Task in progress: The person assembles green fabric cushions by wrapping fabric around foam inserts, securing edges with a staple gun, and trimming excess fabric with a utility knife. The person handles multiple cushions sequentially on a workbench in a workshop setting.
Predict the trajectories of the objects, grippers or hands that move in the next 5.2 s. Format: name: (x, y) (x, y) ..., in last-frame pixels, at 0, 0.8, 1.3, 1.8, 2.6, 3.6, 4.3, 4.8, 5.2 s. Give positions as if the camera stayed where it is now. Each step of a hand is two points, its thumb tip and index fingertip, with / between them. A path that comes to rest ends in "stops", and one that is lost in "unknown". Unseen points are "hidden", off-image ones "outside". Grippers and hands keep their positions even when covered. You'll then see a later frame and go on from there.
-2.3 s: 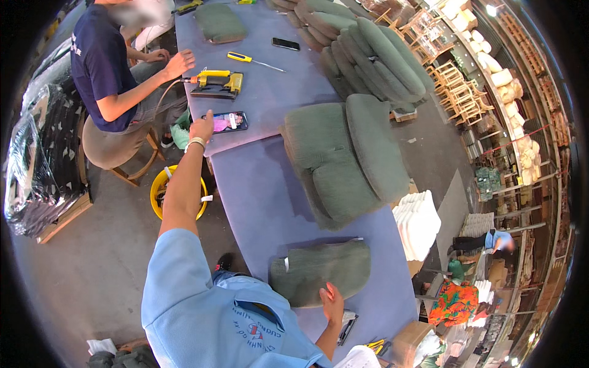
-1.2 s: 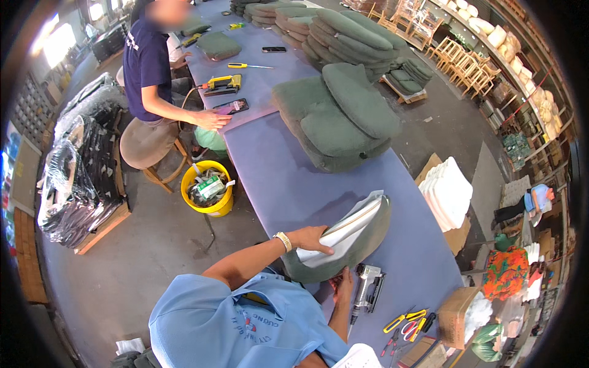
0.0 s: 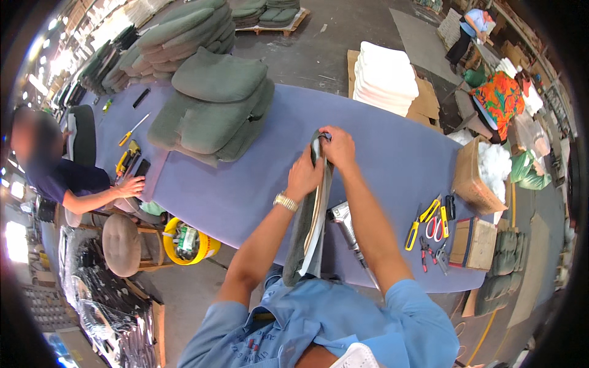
green fabric cushion with white foam insert: (309, 210) (311, 208) (303, 182) (305, 170) (308, 175) (321, 177) (316, 176) (316, 172) (317, 181)
silver pneumatic staple gun: (343, 223) (343, 223) (343, 223) (343, 223) (343, 223) (369, 259) (358, 147) (360, 149) (359, 144)
left hand: (317, 159)/(308, 146) (321, 128)/(324, 141) (301, 143)/(300, 138) (304, 143)/(307, 142) (309, 134)/(317, 130) (329, 149)/(325, 124) (328, 153)/(326, 126) (330, 153)/(326, 124) (328, 125)/(338, 135)
right hand: (320, 139)/(319, 130) (323, 132)/(321, 134) (314, 135)/(311, 139) (319, 139)/(315, 144) (328, 146)/(325, 153) (353, 234)/(362, 214) (356, 160)/(344, 133) (356, 157)/(341, 133) (353, 153)/(339, 131)

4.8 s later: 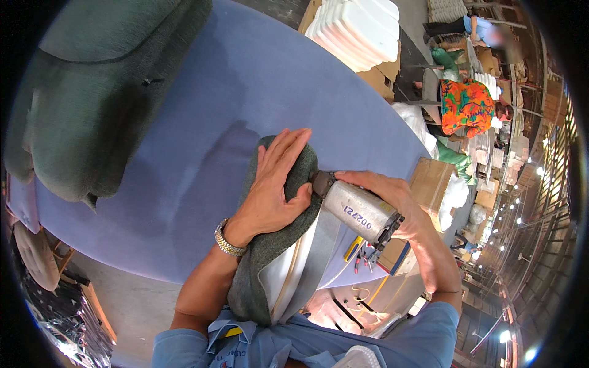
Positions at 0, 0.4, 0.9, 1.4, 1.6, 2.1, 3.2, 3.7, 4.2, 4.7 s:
green fabric cushion with white foam insert: (281, 237) (277, 240) (277, 239) (274, 238) (270, 231) (325, 351) outside outside outside (323, 361)
silver pneumatic staple gun: (359, 210) (360, 198) (353, 188) (333, 160) (333, 155) (308, 225) (323, 322) stops
left hand: (304, 191)/(310, 133) (314, 135)/(317, 142) (320, 129)/(300, 145) (312, 119)/(300, 137) (315, 106)/(304, 123) (422, 339)/(382, 327) outside outside outside (329, 366)/outside
right hand: (353, 232)/(339, 174) (348, 219)/(334, 164) (345, 203)/(331, 156) (337, 191)/(328, 149) (342, 196)/(341, 157) (309, 221)/(311, 208) outside/(280, 347) outside outside/(370, 352) outside/(360, 337)

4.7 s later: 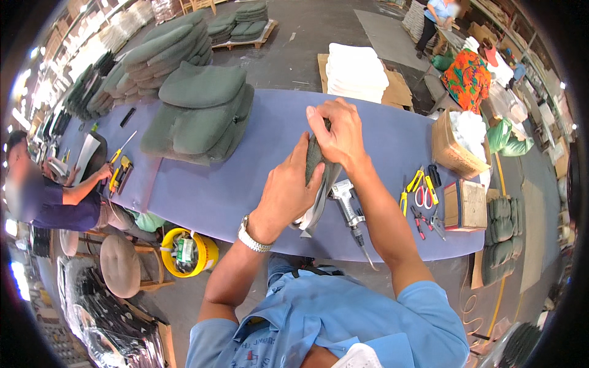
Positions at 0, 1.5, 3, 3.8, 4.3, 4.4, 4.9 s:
green fabric cushion with white foam insert: (320, 175) (353, 133) (323, 161) (270, 164) (270, 176) (272, 173) (278, 170)
left hand: (320, 168)/(306, 132) (363, 168)/(334, 126) (312, 131)/(315, 129) (219, 134)/(225, 149) (237, 163)/(226, 156) (244, 170)/(229, 158) (269, 180)/(250, 165)
right hand: (306, 111)/(317, 125) (358, 74)/(340, 85) (281, 88)/(270, 105) (271, 147)/(276, 138) (245, 157)/(252, 146) (249, 155)/(251, 148) (276, 154)/(274, 158)

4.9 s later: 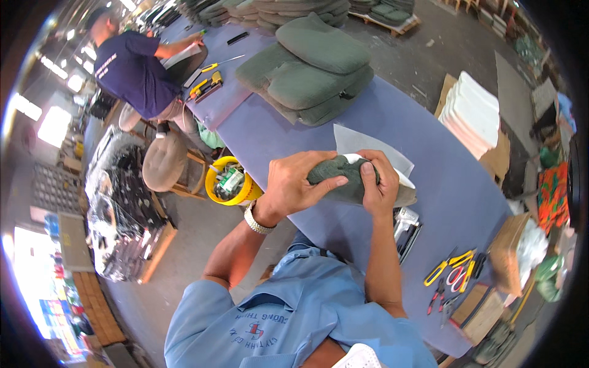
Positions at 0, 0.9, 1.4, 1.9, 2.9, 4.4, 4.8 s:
green fabric cushion with white foam insert: (354, 178) (373, 189) (373, 175) (358, 163) (373, 176) (365, 171) (343, 153)
yellow utility knife: (461, 258) (461, 258) (461, 258) (461, 258) (446, 204) (350, 206) (358, 205)
left hand: (340, 182)/(331, 156) (342, 229)/(344, 208) (324, 223)/(321, 203) (309, 208)/(303, 187) (331, 222)/(339, 209) (330, 204)/(334, 196) (334, 213)/(337, 204)
right hand: (362, 161)/(358, 163) (349, 215)/(352, 214) (364, 225)/(365, 222) (445, 266)/(446, 267) (444, 206)/(443, 198) (349, 198)/(352, 198) (359, 196)/(359, 197)

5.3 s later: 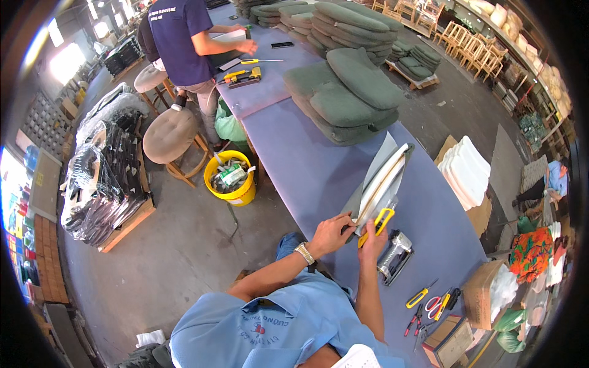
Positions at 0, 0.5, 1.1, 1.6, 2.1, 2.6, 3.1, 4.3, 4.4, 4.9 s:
yellow utility knife: (377, 224) (375, 226) (380, 219) (408, 197) (400, 186) (382, 202) (383, 203) (379, 210) stops
right hand: (371, 221)/(371, 223) (366, 223)/(368, 224) (373, 219)/(371, 219) (416, 201)/(412, 176) (397, 180)/(393, 174) (378, 191)/(377, 191) (376, 192)/(373, 196) (371, 202)/(368, 206) stops

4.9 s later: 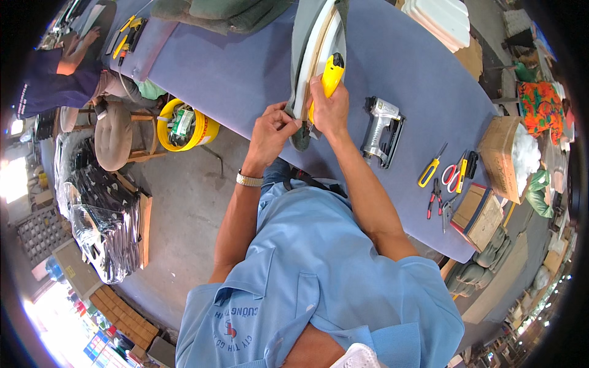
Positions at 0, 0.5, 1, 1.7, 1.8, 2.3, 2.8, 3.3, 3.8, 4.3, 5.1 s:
green fabric cushion with white foam insert: (316, 57) (313, 57) (311, 55) (315, 55) (314, 57) (314, 58) (315, 58) (312, 61) (321, 68) (327, 73) (311, 76)
yellow utility knife: (328, 84) (329, 81) (329, 81) (331, 80) (328, 80) (325, 81) (329, 84) (327, 86) (427, 142) (425, 161) (425, 161)
left hand: (300, 123)/(294, 128) (295, 123)/(291, 129) (291, 122)/(286, 128) (284, 118)/(284, 118) (282, 118)/(282, 119) (282, 117)/(282, 119) (284, 118)/(284, 121) (315, 142)/(282, 114) (326, 139)/(299, 110) (318, 137)/(299, 108) (306, 133)/(284, 115)
right hand: (313, 77)/(313, 84) (316, 73)/(313, 79) (316, 69)/(313, 73) (313, 69)/(310, 76) (310, 70)/(307, 77) (308, 72)/(305, 82) (313, 74)/(309, 82) (327, 69)/(325, 73) (421, 138)/(427, 137) (338, 107)/(340, 99) (290, 113)/(312, 118)

